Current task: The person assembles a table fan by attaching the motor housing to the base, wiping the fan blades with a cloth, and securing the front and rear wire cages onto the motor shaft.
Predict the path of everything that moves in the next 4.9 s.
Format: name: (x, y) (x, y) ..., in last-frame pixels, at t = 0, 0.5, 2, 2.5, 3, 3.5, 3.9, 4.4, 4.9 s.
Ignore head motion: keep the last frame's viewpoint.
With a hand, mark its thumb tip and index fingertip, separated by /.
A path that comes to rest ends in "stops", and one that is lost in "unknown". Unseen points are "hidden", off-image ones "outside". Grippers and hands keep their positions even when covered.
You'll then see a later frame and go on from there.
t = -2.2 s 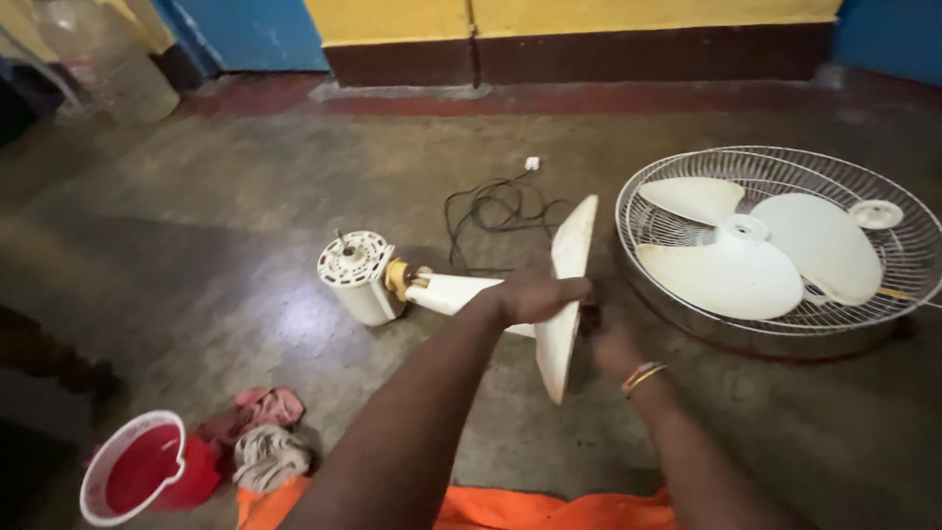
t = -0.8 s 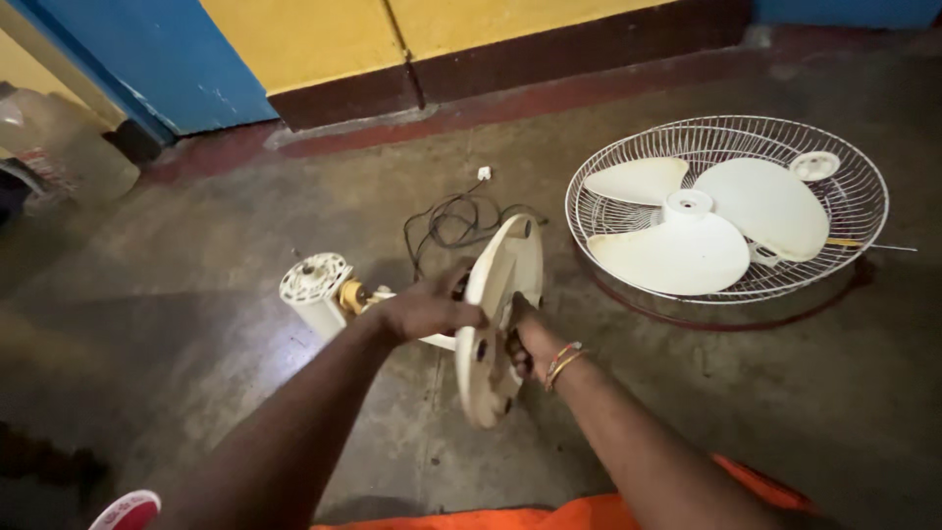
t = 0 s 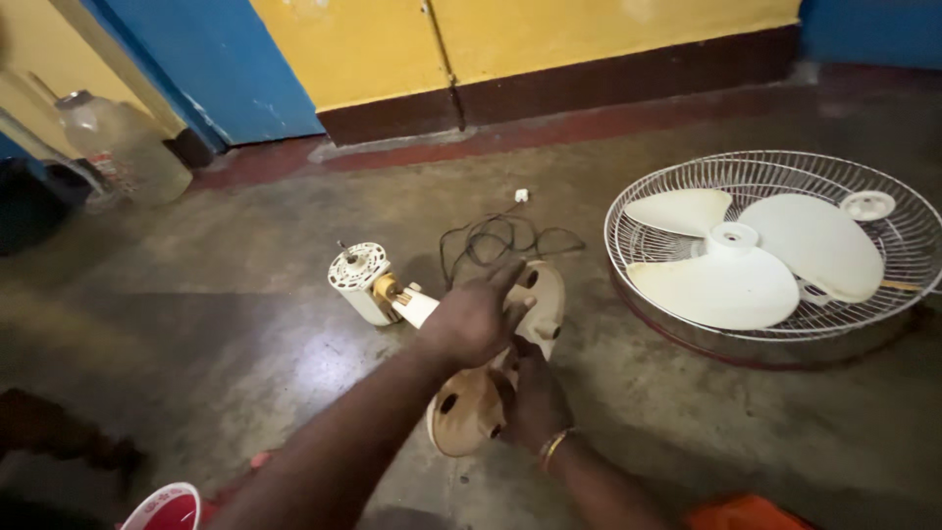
white table fan body with base: (436, 317) (466, 334) (454, 329) stops
left hand: (529, 305)/(517, 260) (510, 293)/(517, 263) (518, 295)/(502, 290) (507, 305)/(502, 299) (511, 301)/(500, 298) (512, 299)/(498, 297) (509, 297)/(499, 296) (517, 297)/(498, 296) (520, 294)/(498, 295)
right hand: (494, 380)/(507, 337) (503, 347)/(512, 358) (502, 356)/(505, 339) (497, 368)/(508, 339) (509, 333)/(504, 363) (499, 355)/(513, 354) (503, 367)/(510, 339) (500, 372)/(514, 344) (517, 338)/(512, 355)

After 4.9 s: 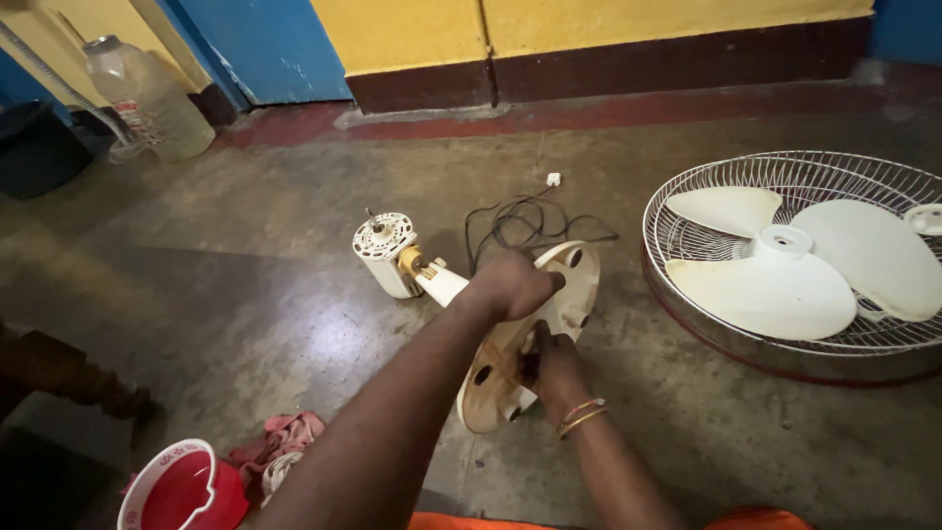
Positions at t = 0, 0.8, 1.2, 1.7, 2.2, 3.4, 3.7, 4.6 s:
left hand: (557, 280)/(531, 280) (562, 280)/(538, 274) (562, 284)/(537, 277) (562, 281)/(533, 276) (565, 277)/(540, 281) (569, 277)/(547, 282) (569, 284)/(541, 287) (573, 279)/(546, 295)
right hand: (543, 325)/(535, 342) (529, 358)/(542, 326) (543, 322)/(544, 334) (519, 363)/(553, 323) (606, 476)/(597, 471) (685, 521)/(687, 493) (576, 340)/(552, 362) (536, 358)/(540, 328)

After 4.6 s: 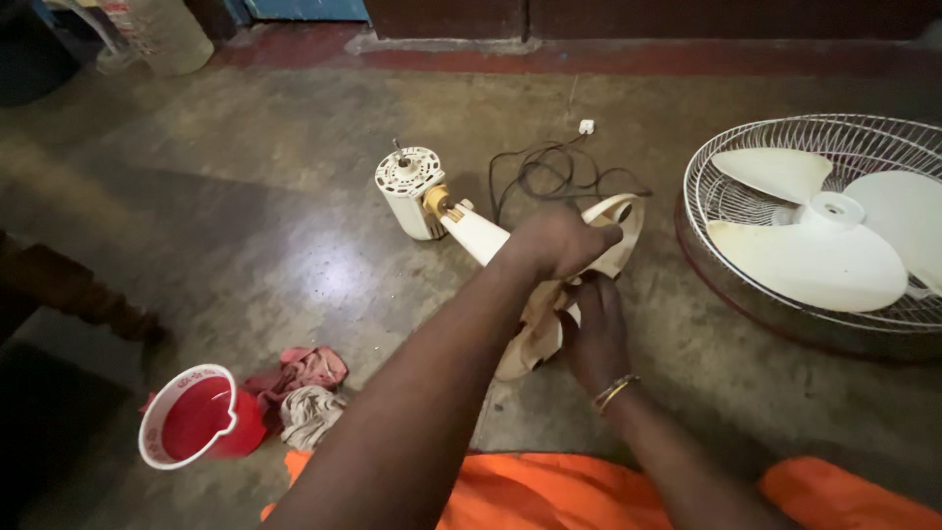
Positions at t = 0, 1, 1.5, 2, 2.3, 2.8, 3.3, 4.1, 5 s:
white table fan body with base: (515, 262) (519, 263) (518, 259) (517, 261) (520, 262) (520, 253) (529, 263) (533, 266) (534, 274)
small white locking knob: (570, 314) (584, 305) (573, 316) (580, 301) (604, 306) (613, 295) (584, 307) (594, 297) (585, 314)
left hand: (615, 231)/(579, 246) (612, 233)/(573, 233) (612, 232)/(574, 234) (612, 232)/(573, 233) (613, 235)/(574, 233) (529, 199)/(529, 209) (541, 242)/(550, 254) (545, 252)/(539, 272) (549, 289)/(544, 267)
right hand: (561, 311)/(571, 280) (563, 301)/(590, 275) (555, 313)/(564, 293) (551, 311)/(580, 286) (605, 297)/(605, 291) (625, 279)/(618, 283) (566, 321)/(590, 284) (579, 313)/(604, 284) (600, 284)/(589, 293)

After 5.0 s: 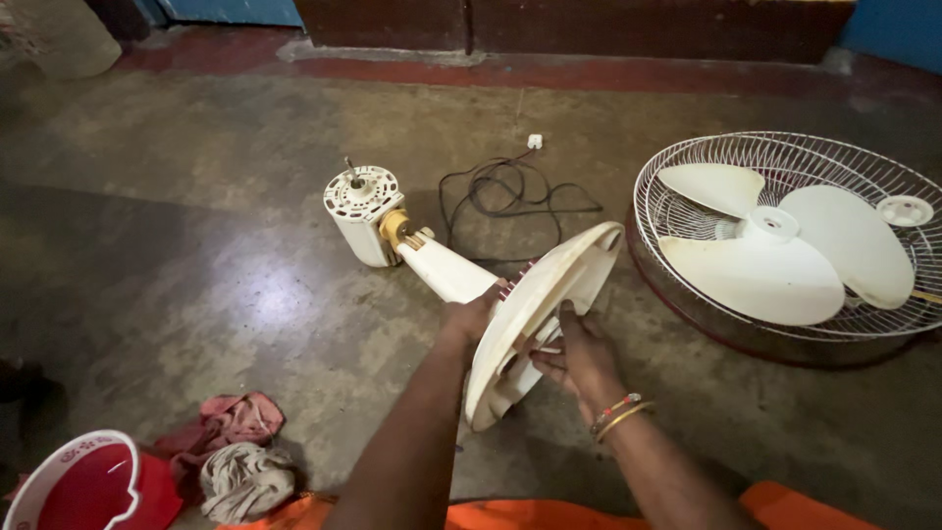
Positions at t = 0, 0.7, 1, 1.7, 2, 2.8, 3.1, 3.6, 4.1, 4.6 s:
small white locking knob: (549, 337) (554, 331) (554, 336) (554, 323) (550, 328) (559, 322) (558, 319) (554, 328) (557, 322) (553, 332)
left hand: (509, 309)/(502, 287) (508, 312)/(501, 289) (499, 287)/(501, 283) (508, 297)/(495, 289) (502, 283)/(499, 293) (508, 318)/(501, 286) (510, 314)/(503, 287) (507, 291)/(497, 294) stops
right hand: (564, 306)/(552, 314) (534, 342)/(561, 302) (540, 353)/(562, 312) (541, 338)/(561, 308) (537, 343)/(557, 313) (542, 331)/(576, 297) (543, 325)/(559, 322) (537, 343)/(565, 312) (544, 334)/(566, 316) (518, 362)/(563, 312)

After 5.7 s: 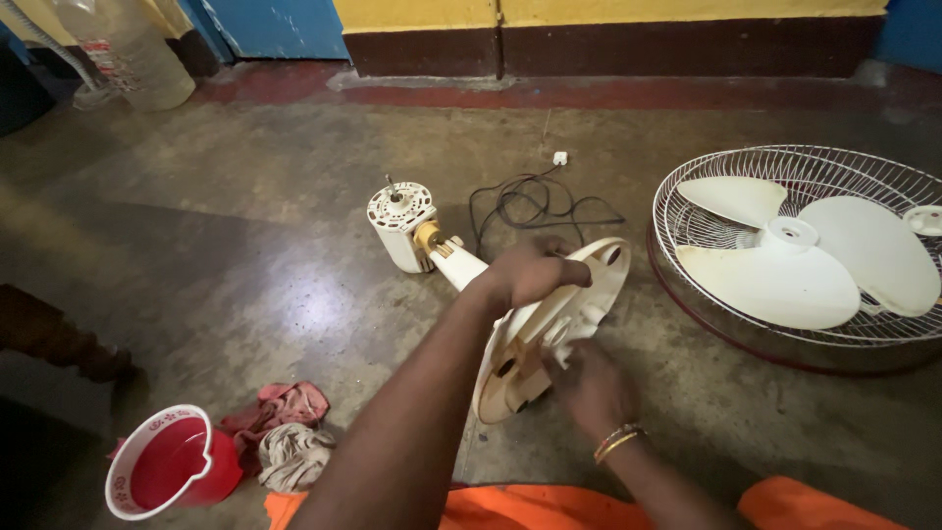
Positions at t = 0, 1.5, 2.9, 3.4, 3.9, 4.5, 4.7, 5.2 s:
small white locking knob: (562, 353) hidden hidden (566, 323) hidden hidden hidden (568, 330)
left hand: (582, 280)/(574, 269) (576, 277)/(568, 262) (592, 267)/(577, 256) (594, 262)/(578, 261) (595, 263)/(576, 255) (599, 264)/(579, 253) (605, 263)/(581, 261) (597, 262)/(580, 256)
right hand: (540, 356)/(567, 348) (577, 311)/(560, 327) (572, 304)/(558, 325) (555, 318)/(568, 307) (558, 316)/(569, 317) (570, 308)/(574, 323) (578, 315)/(576, 323) (552, 329)/(569, 313)

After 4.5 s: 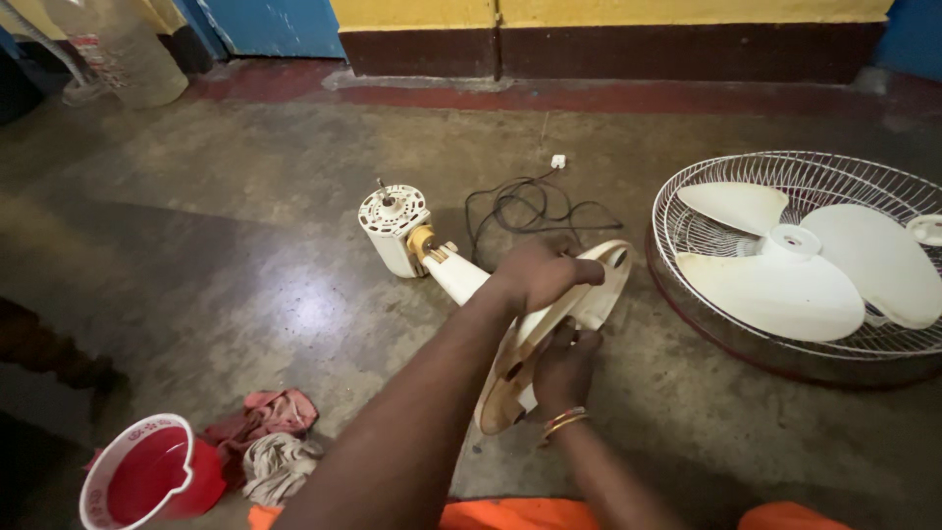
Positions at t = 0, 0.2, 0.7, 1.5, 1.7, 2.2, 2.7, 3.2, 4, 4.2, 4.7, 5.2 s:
white table fan body with base: (503, 305) (507, 304) (507, 301) (509, 301) (513, 299) (507, 301) (491, 306) (511, 312) (501, 256) (514, 249) (531, 260) (534, 257)
left hand: (598, 276)/(578, 263) (604, 275)/(580, 271) (596, 274)/(579, 266) (594, 274)/(581, 264) (595, 275)/(583, 263) (595, 276)/(579, 267) (567, 252)/(545, 263) (463, 252)/(462, 259) (493, 176)/(468, 158) (535, 191)/(510, 166) (556, 224)/(541, 197) (560, 227)/(550, 194)
right hand: (568, 318)/(573, 333) (577, 325)/(575, 332) (549, 341)/(568, 323) (550, 335)/(569, 319) (551, 330)/(572, 317) (552, 334)/(567, 329) (631, 278)/(603, 293) (552, 291)/(572, 294) (576, 381)/(604, 364) (566, 391)/(590, 368) (551, 414)/(608, 356) (583, 288)/(614, 277)

